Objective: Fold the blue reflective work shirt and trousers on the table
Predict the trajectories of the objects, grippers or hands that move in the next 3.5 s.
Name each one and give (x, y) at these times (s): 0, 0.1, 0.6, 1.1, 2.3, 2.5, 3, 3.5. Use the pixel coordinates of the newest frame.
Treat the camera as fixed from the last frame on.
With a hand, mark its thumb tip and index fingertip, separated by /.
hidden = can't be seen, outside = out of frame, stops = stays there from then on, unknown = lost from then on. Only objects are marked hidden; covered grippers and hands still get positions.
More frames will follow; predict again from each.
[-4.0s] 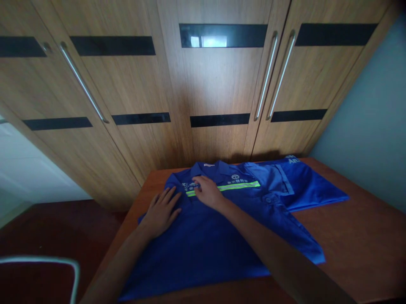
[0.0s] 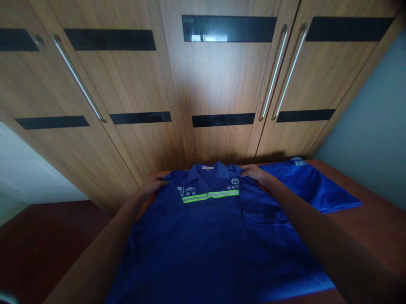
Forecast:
blue reflective work shirt: (213, 235) (212, 235) (214, 253) (212, 255) (215, 253) (216, 255) (213, 255) (210, 257)
left hand: (172, 183)/(172, 182) (171, 181)/(171, 181) (142, 236)/(149, 232) (139, 251)/(152, 242) (221, 266)/(223, 234) (223, 270)/(222, 234) (223, 268)/(221, 233) (224, 263)/(219, 229)
right hand: (238, 178)/(236, 176) (238, 176)/(236, 174) (277, 220)/(264, 218) (286, 246)/(265, 237) (232, 270)/(220, 243) (264, 247)/(255, 230) (304, 232)/(290, 229) (276, 229)/(270, 217)

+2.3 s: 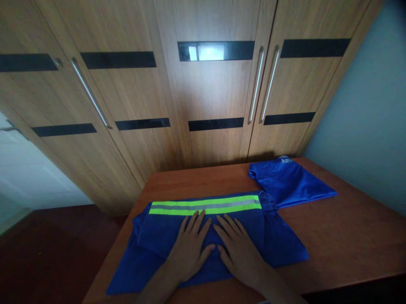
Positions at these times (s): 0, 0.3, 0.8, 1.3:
right hand: (222, 249)/(212, 228) (249, 229)/(242, 217) (281, 215)/(272, 215) (258, 213)/(255, 206)

